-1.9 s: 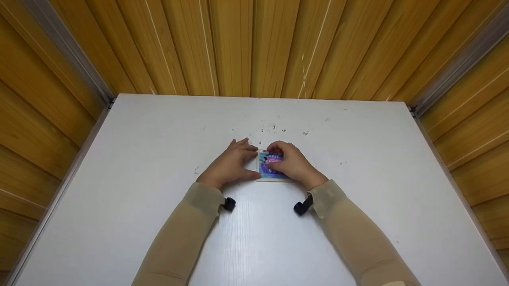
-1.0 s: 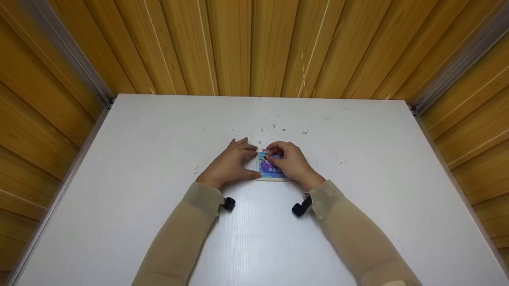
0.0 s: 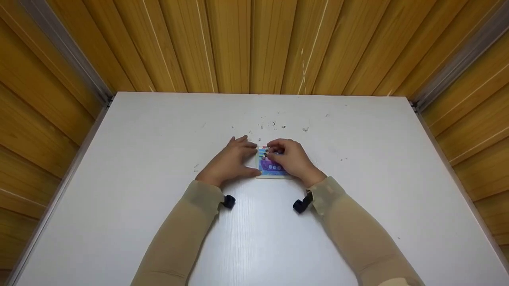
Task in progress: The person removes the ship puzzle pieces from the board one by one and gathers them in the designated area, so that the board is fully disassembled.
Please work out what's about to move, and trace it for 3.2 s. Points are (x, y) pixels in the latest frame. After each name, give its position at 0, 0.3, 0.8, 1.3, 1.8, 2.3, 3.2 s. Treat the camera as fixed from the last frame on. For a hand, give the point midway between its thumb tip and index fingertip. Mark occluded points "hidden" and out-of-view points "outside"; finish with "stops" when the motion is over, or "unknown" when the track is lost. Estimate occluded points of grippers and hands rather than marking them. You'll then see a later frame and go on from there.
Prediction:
light blue corner puzzle piece with red and black patches: (264, 152) (265, 151) (270, 146) (281, 138) (301, 131) (307, 132) (306, 134)
right hand: (271, 153) (272, 152) (277, 146) (289, 137) (309, 131) stops

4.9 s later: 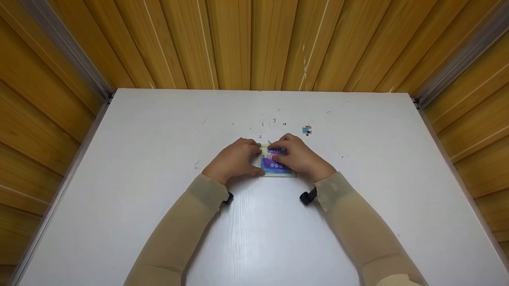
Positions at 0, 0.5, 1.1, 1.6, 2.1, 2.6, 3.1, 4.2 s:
blue and pink puzzle piece with cabin windows: (275, 152) (276, 152) (278, 151) (277, 152) (276, 150) (276, 151) (277, 150) (298, 128)
right hand: (274, 155) (274, 157) (275, 158) (274, 157) (277, 153) (279, 154) (281, 152) (305, 133)

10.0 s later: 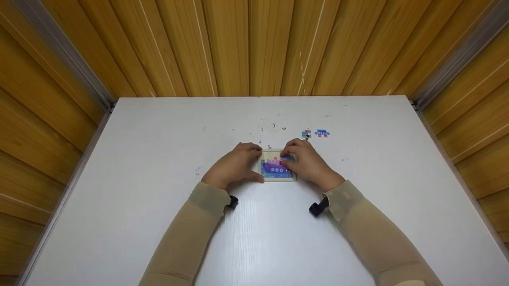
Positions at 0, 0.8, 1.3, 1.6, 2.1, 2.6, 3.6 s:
sky-blue corner puzzle piece with clouds: (287, 156) (286, 156) (286, 155) (286, 156) (286, 155) (287, 153) (313, 131)
right hand: (285, 162) (287, 158) (289, 158) (290, 158) (291, 157) (293, 155) (318, 134)

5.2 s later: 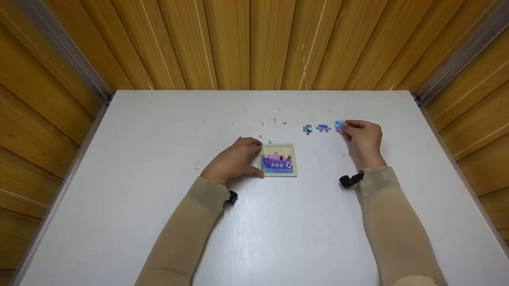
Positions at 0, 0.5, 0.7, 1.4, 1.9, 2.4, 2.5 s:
right hand: (347, 127) (349, 129) (349, 129) (350, 129) (350, 126) (341, 119) (337, 119)

